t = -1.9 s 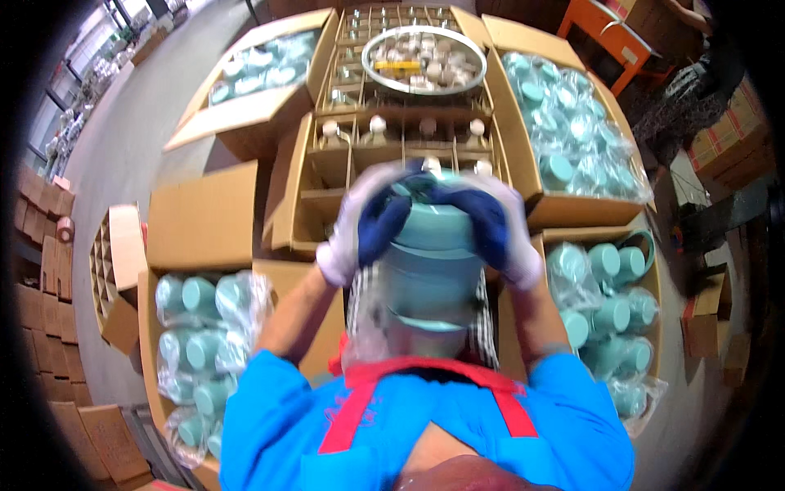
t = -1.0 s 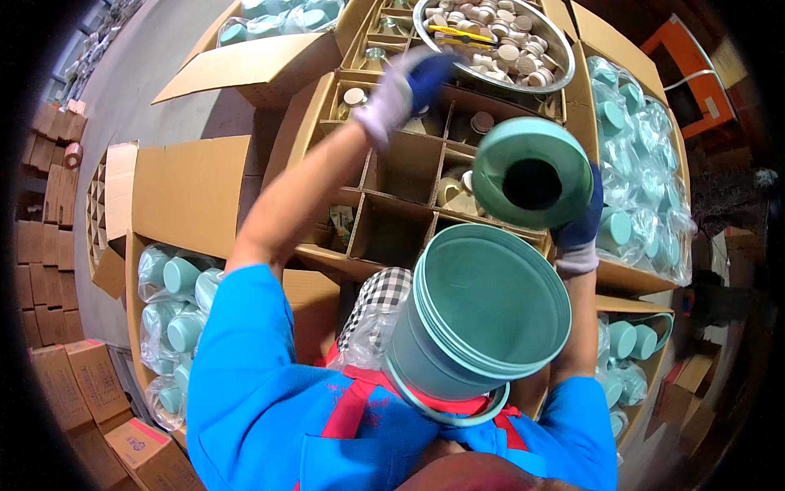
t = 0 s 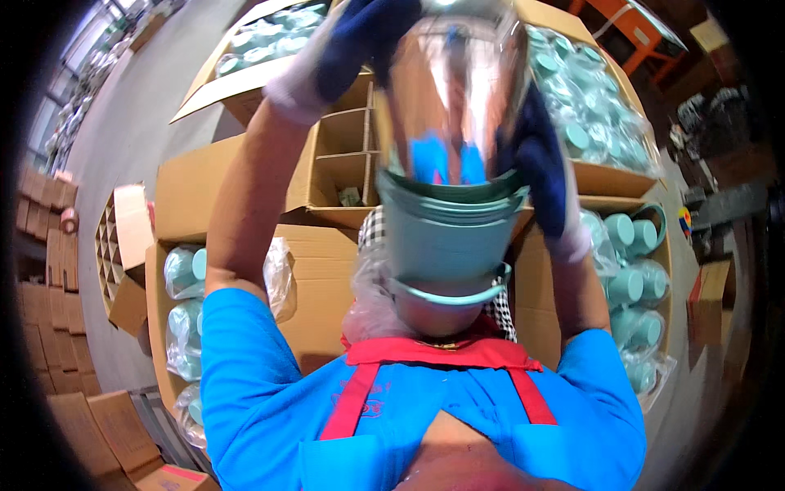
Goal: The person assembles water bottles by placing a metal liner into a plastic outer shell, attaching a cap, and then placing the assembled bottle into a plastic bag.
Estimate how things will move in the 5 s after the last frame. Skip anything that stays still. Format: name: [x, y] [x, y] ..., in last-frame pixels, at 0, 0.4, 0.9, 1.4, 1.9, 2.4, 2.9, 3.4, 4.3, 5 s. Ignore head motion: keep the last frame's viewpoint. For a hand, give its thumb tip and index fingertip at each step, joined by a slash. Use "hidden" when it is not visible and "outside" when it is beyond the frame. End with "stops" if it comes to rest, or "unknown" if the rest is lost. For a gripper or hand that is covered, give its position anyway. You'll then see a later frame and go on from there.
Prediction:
teal plastic thermos shell: [446, 252] [446, 252] [446, 252] [446, 252] [462, 266] [454, 257] [463, 244] [471, 239] [495, 316] [502, 294]
teal base cap with black center: [477, 137] [476, 135] [600, 78] [600, 113] [516, 163] [506, 155] [501, 163] [507, 162] [581, 304] [568, 253]
silver thermos liner: [449, 98] [490, 180] [477, 183] hidden hidden hidden hidden hidden hidden hidden
clear plastic bag: [372, 301] [372, 301] [372, 301] [372, 301] [372, 301] [372, 301] [372, 301] [372, 301] [372, 301] [446, 185]
left hand: [434, 23]/outside [473, 210]/[514, 151] [468, 67]/[503, 38] [495, 164]/[552, 141] [501, 239]/[525, 160] [487, 232]/[505, 169] [435, 163]/[453, 116] [445, 165]/[466, 152] [554, 393]/[578, 380] [510, 18]/[519, 24]
right hand: [538, 134]/[526, 94] [480, 144]/[477, 127] [609, 91]/[592, 42] [617, 102]/[588, 51] [540, 107]/[499, 107] [522, 225]/[543, 155] [551, 142]/[528, 119] [553, 124]/[519, 127] [605, 337]/[595, 295] [531, 96]/[517, 99]

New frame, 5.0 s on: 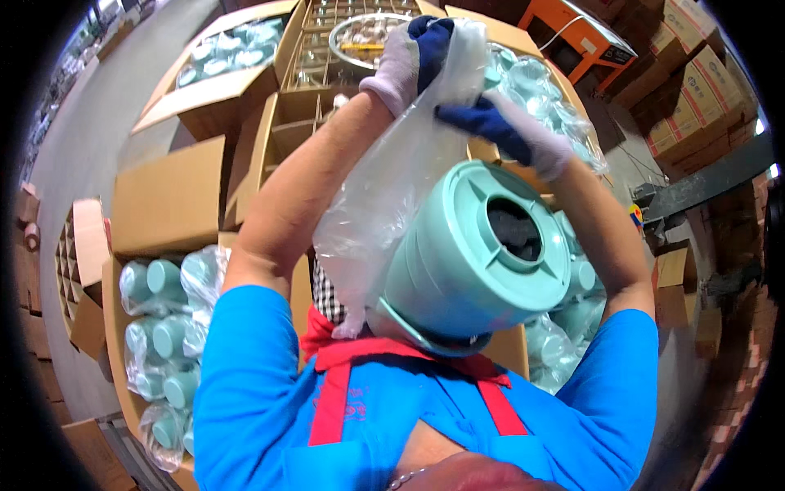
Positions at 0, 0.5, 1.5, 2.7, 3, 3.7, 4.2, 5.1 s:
teal plastic thermos shell: [448, 276] [448, 276] [417, 236] [575, 328] stops
teal base cap with black center: [509, 233] [509, 233] [429, 153] hidden hidden hidden hidden hidden
clear plastic bag: [392, 184] [489, 83] [433, 203] [576, 328] stops
teal plastic thermos shell: [548, 350] [548, 350] [548, 350] [548, 350] [548, 350] [580, 386] [439, 238] [413, 236]
teal base cap with black center: hidden hidden hidden hidden hidden hidden [467, 138] [417, 156]
clear plastic bag: [548, 350] [548, 350] [548, 350] [548, 350] [548, 350] [568, 371] [420, 195] [336, 295]
teal plastic cup lid: hidden hidden hidden [568, 356] [568, 356] [608, 446] hidden hidden
left hand: [453, 28]/[462, 34] [474, 42]/[475, 29] [290, 229]/[294, 199] [516, 310]/[523, 312] [522, 308]/[532, 310] [491, 292]/[501, 288] [357, 116]/[377, 94] [375, 302]/[394, 269]
right hand: [467, 92]/[457, 98] [534, 37]/[518, 34] [484, 260]/[488, 230] [567, 361]/[564, 357] [593, 356]/[594, 345] [605, 377]/[614, 347] [542, 242]/[530, 210] [453, 127]/[441, 140]

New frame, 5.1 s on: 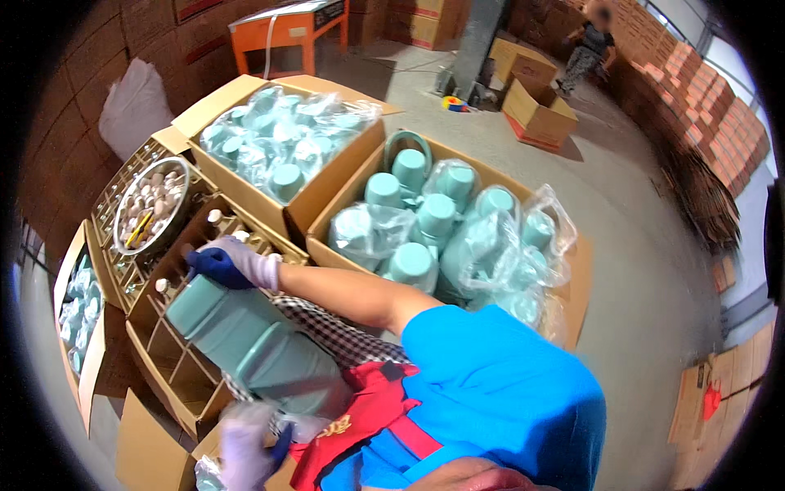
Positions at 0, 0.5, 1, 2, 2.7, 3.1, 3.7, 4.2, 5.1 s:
teal plastic thermos shell: [260, 350] [235, 334] [222, 336] [251, 365] [251, 365] [251, 365] [251, 365] [251, 365] [271, 379]
teal base cap with black center: [199, 304] [189, 316] [191, 296] [235, 257] [229, 261] [224, 264] [190, 161] [134, 314] [200, 317]
silver thermos liner: [164, 290] [164, 290] [164, 290] [171, 288] [135, 300] [213, 318] [194, 339] [194, 339] hidden
clear plastic bag: [288, 423] [303, 432] [315, 439] stops
left hand: [264, 433]/[249, 402] [154, 303]/[155, 278] [120, 317]/[140, 281] [169, 282]/[158, 274] [95, 269]/[74, 228] [203, 342]/[203, 288] [126, 270]/[114, 234] [140, 358]/[112, 304] [225, 365]/[175, 321]
right hand: [192, 261]/[202, 272] [182, 275]/[176, 272] [191, 275]/[173, 269] [232, 226]/[223, 234] [167, 253]/[153, 228] [214, 245]/[208, 228] [188, 157]/[161, 160] [178, 245]/[158, 248] [239, 349]/[181, 280]

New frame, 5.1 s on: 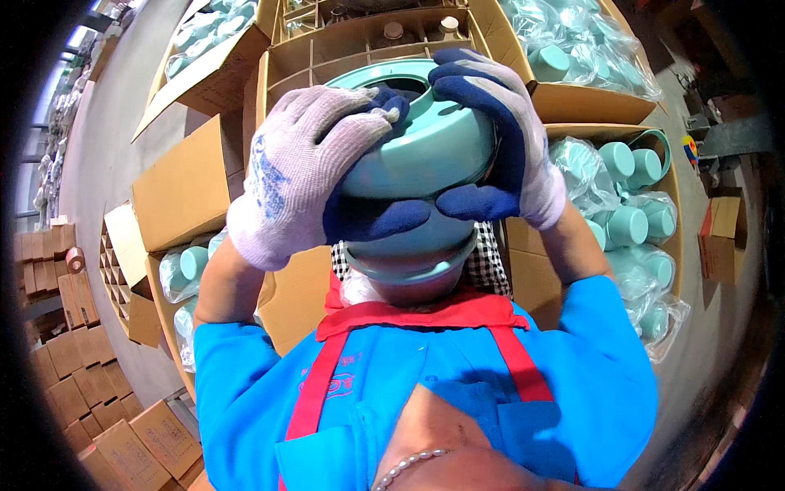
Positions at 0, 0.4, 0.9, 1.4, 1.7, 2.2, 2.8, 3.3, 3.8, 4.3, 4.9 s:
teal plastic thermos shell: [408, 233] [397, 221] [410, 209] [409, 202] [442, 234] [498, 285] [432, 217] [432, 217] [432, 217] [402, 196] [478, 192]
teal base cap with black center: [399, 117] [383, 122] [397, 106] [404, 110] [538, 186] [621, 256] [477, 131] [477, 131] [477, 131] [402, 86] hidden
clear plastic bag: [359, 287] [359, 287] [359, 287] [359, 287] [359, 287] [386, 277] [342, 32] [386, 33] [404, 52] [496, 143] [465, 191]
left hand: [402, 210]/[386, 110] [274, 78]/[322, 65] [249, 103]/[299, 66] [351, 184]/[362, 132] [524, 360]/[544, 346] [401, 189]/[394, 158] [248, 61]/[257, 28] outside [262, 115]/[280, 108] [309, 268]/[306, 233] [399, 173]/[426, 163]
right hand: [438, 208]/[451, 72] [441, 196]/[446, 117] [517, 36]/[438, 33] [470, 32]/[396, 66] [558, 263]/[538, 206] [618, 267]/[625, 254] [507, 2]/outside outside [515, 69]/[521, 15] [491, 223]/[487, 197] [512, 301]/[530, 263]

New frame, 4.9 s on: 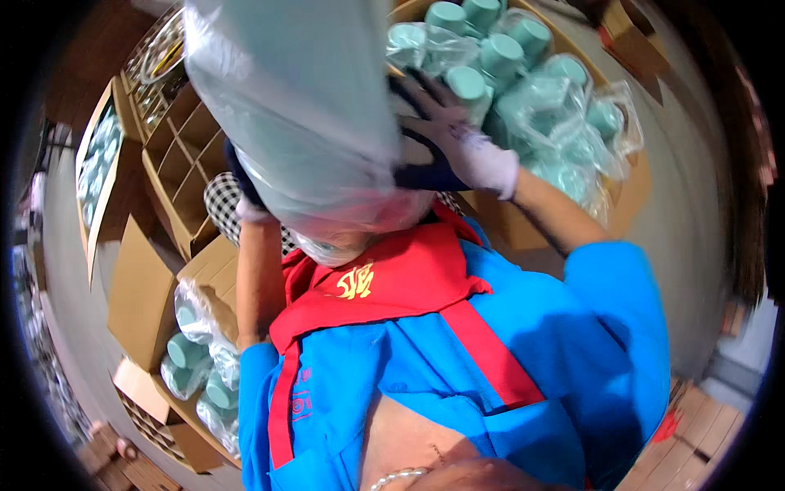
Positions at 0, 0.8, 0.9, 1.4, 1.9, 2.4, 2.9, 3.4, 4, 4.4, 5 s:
teal plastic thermos shell: [307, 110] [476, 148] [471, 146] [520, 140] [522, 135] [507, 136] [511, 140] stops
clear plastic bag: [307, 123] [471, 154] [466, 152] [493, 167] [529, 152] [509, 163] [517, 153] [516, 143] stops
teal plastic cup lid: [334, 245] [374, 242] [370, 234] [393, 221] [377, 160] [463, 118] [455, 113] [547, 128] [545, 103] [532, 112] [532, 112]
teal plastic thermos shell: [464, 101] [464, 101] [464, 101] [464, 101] [464, 101] [464, 101] [464, 101] [464, 101] [447, 106] [439, 99] [445, 109]
teal plastic cup lid: [466, 83] [466, 83] [466, 83] [466, 83] [466, 83] [466, 83] [466, 83] [466, 83] [451, 99] [441, 94] [455, 95]
left hand: [249, 148]/[271, 130] [411, 185]/[417, 149] [414, 177]/[418, 143] [420, 164]/[426, 154] [369, 177]/[373, 122] [453, 114]/[450, 89] [422, 96]/[428, 82] [459, 164]/[471, 109] [458, 118]/[477, 102] [473, 121]/[478, 95] [294, 132]/[299, 121]
right hand: [401, 165]/[390, 124] [471, 213]/[478, 185] [465, 211]/[473, 184] [532, 205]/[546, 188] [565, 158]/[568, 153] [513, 138]/[523, 104] [521, 131]/[536, 106] [563, 134]/[569, 104] [513, 101]/[515, 86] [455, 89]/[442, 83] [503, 37]/[494, 32]

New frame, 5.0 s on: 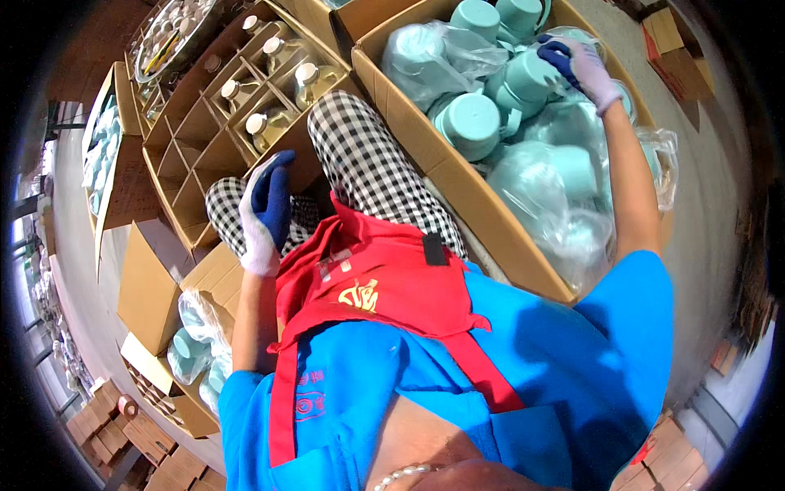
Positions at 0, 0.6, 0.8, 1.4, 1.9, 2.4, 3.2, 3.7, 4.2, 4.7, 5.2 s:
teal plastic thermos shell: [527, 182] [527, 182] [527, 182] [527, 182] [530, 193] [539, 180] [548, 171] [556, 163] [558, 168] [568, 169] [554, 161]
clear plastic bag: [546, 209] [546, 209] [546, 209] [546, 209] [539, 208] [545, 206] [570, 181] [577, 171] [585, 177] [601, 190] [578, 178]
teal plastic thermos shell: [464, 129] [464, 129] [465, 129] [470, 121] [481, 134] [482, 129] [477, 134] [491, 111] [468, 131] [491, 119] [491, 108]
teal plastic cup lid: [473, 118] [473, 118] [481, 118] [509, 129] [483, 125] [483, 118] [473, 126] [469, 125] [466, 124] [465, 98] [444, 78]
left hand: [283, 174]/[289, 158] [299, 206]/[303, 191] [308, 192]/[313, 175] [302, 203]/[306, 186] [438, 122]/[449, 99] [492, 127]/[508, 108] [477, 127]/[495, 107] [554, 73]/[563, 54] [493, 174]/[495, 165] [492, 179]/[494, 177] [487, 161]/[487, 155]
right hand: [545, 58]/[536, 49] [506, 92]/[493, 80] [486, 97]/[481, 93] [516, 89]/[509, 86] [513, 148]/[512, 144] [498, 180]/[499, 175] [518, 199]/[516, 190] [538, 186]/[530, 170] [530, 196]/[527, 184] [546, 199]/[540, 174] [568, 221]/[553, 215]

